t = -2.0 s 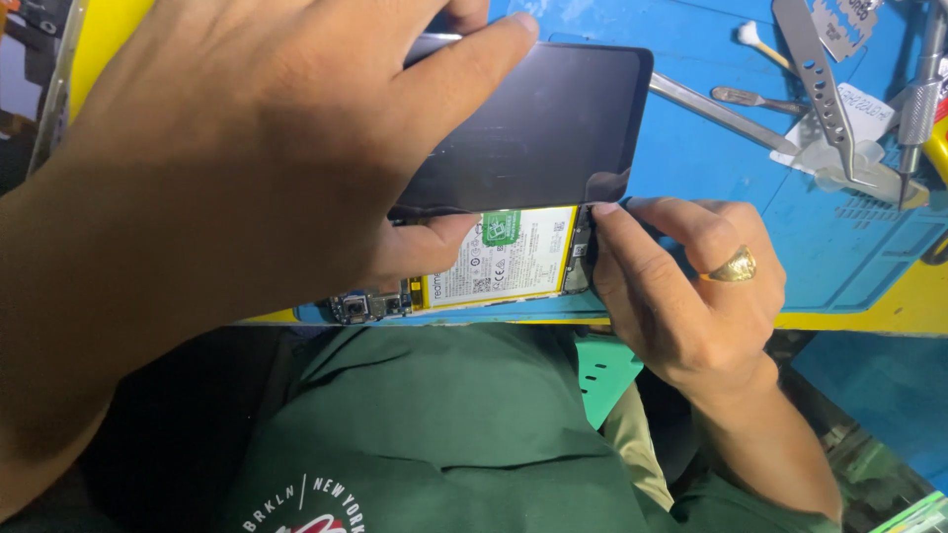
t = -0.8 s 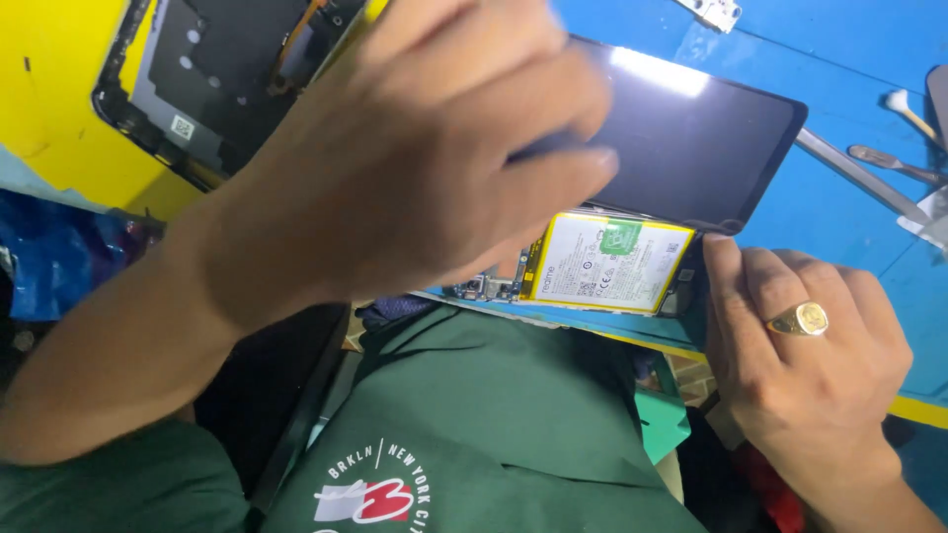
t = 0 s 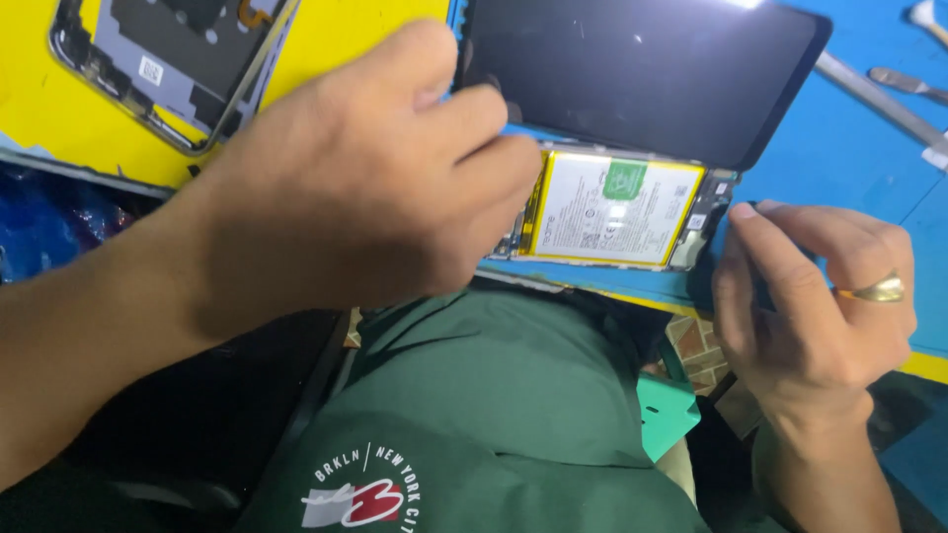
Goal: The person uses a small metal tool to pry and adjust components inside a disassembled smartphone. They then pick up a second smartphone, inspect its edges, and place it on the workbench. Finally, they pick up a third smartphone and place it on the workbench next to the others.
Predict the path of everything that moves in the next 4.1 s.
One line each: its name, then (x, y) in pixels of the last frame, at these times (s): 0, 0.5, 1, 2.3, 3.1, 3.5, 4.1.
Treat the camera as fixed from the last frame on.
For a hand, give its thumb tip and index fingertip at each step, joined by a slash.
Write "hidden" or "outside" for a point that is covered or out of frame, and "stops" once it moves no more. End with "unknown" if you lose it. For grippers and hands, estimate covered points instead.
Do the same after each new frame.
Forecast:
left hand: (485, 139)/(445, 202) (551, 222)/(523, 256) (567, 245)/(554, 235) (560, 240)/(542, 251) (548, 241)/(550, 249) (528, 235)/(544, 238) (509, 230)/(518, 264)
right hand: (747, 220)/(738, 219) (765, 216)/(762, 211) (757, 222)/(756, 211) (754, 219)/(743, 219) (749, 234)/(752, 222) (750, 232)/(747, 219) (742, 226)/(739, 215)

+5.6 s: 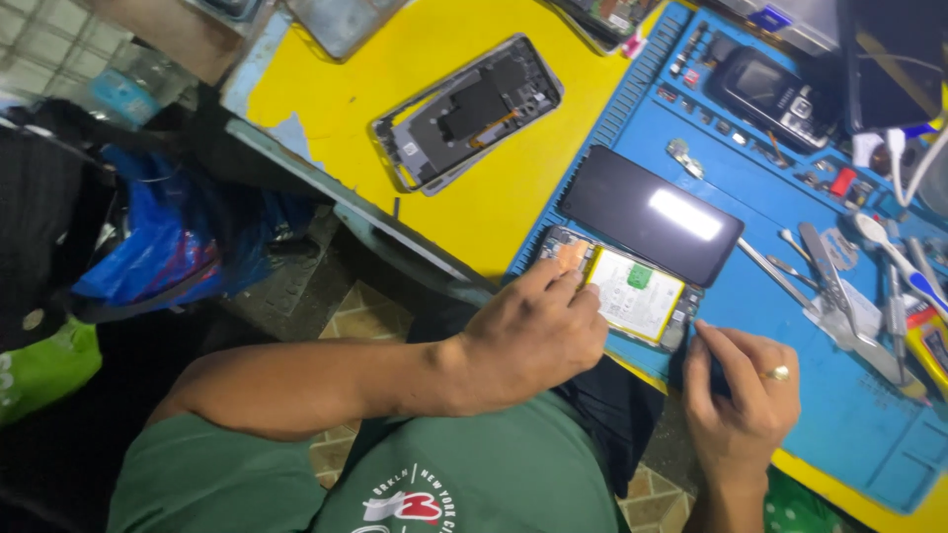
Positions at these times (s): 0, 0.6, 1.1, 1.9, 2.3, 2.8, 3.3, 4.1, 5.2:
smoky transparent phone case: (344, 21) (344, 21) (344, 21) (344, 21) (344, 21) (344, 21) outside outside hidden
left hand: (583, 294)/(574, 323) (596, 302)/(597, 304) (569, 243)/(564, 237) (579, 251)/(585, 242) (567, 234)/(568, 225) (543, 230)/(552, 221) (361, 55)/(340, 32) (378, 13)/outside (394, 219)/(396, 216)
right hand: (702, 336)/(702, 328) (712, 336)/(713, 325) (710, 332)/(708, 322) (712, 333)/(713, 323) (704, 342)/(717, 324) (713, 342)/(711, 329) (707, 345)/(709, 329) (722, 338)/(720, 326) (738, 352)/(733, 349)

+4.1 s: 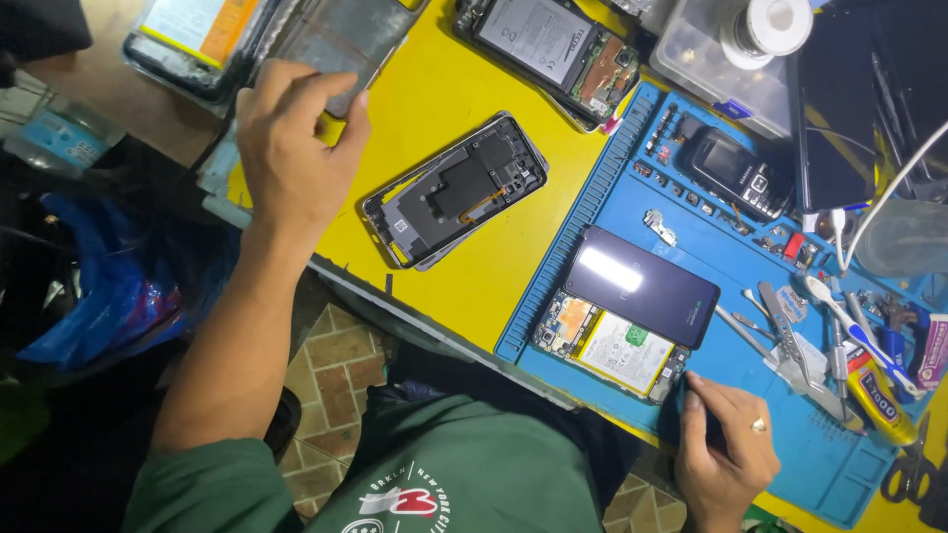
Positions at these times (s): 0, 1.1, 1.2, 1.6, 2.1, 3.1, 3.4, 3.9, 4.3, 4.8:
smoky transparent phone case: (344, 37) hidden hidden (356, 52) stops
small black tape strip: (388, 281) (388, 281) (391, 278) (331, 252) hidden hidden hidden hidden hidden hidden
perforated metal tweezers: (784, 332) (784, 332) (784, 332) (784, 332) (784, 332) (807, 302) stops
left hand: (363, 97)/(351, 79) (386, 297)/(388, 295) (384, 289)/(377, 301) (319, 264)/(320, 268) (248, 348)/(281, 319) (411, 401)/(416, 396) (438, 442)/(441, 433) (605, 442)/(620, 422) (555, 357)/(580, 258) (565, 349)/(592, 261)
right hand: (696, 391)/(693, 381) (709, 401)/(705, 398) (709, 402)/(705, 400) (708, 404)/(701, 395) (710, 399)/(705, 395) (748, 349)/(768, 337) (754, 341)/(776, 347) (757, 361)/(779, 359) (667, 409)/(724, 332) (683, 397)/(753, 328)

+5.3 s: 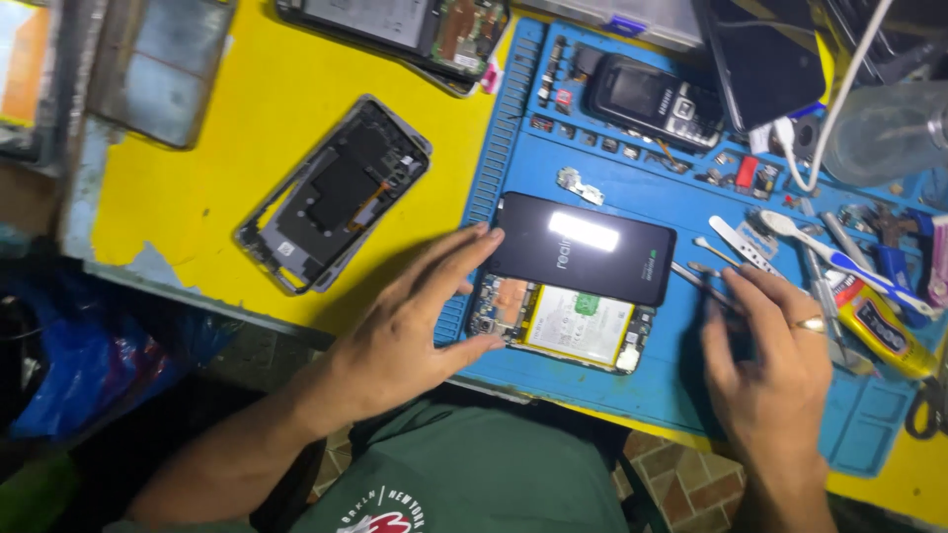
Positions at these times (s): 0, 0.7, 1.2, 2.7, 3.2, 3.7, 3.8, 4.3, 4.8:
opened black phone with grey battery: (393, 30) (393, 30) (393, 30) outside (347, 6) (370, 89) (397, 137) (511, 220) (518, 202)
black phone inner frame with orange flex cable: (335, 194) (302, 189) (282, 211) stops
left hand: (491, 334)/(493, 233) (358, 217)/(291, 98) (387, 12)/(406, 0) unknown
right hand: (712, 303)/(724, 275) (756, 292)/(759, 268) (783, 279)/(788, 258) (384, 55)/outside (384, 78)/outside (419, 167)/(393, 10) (447, 206)/(423, 55) (547, 282)/(545, 158) (570, 250)/(523, 142)

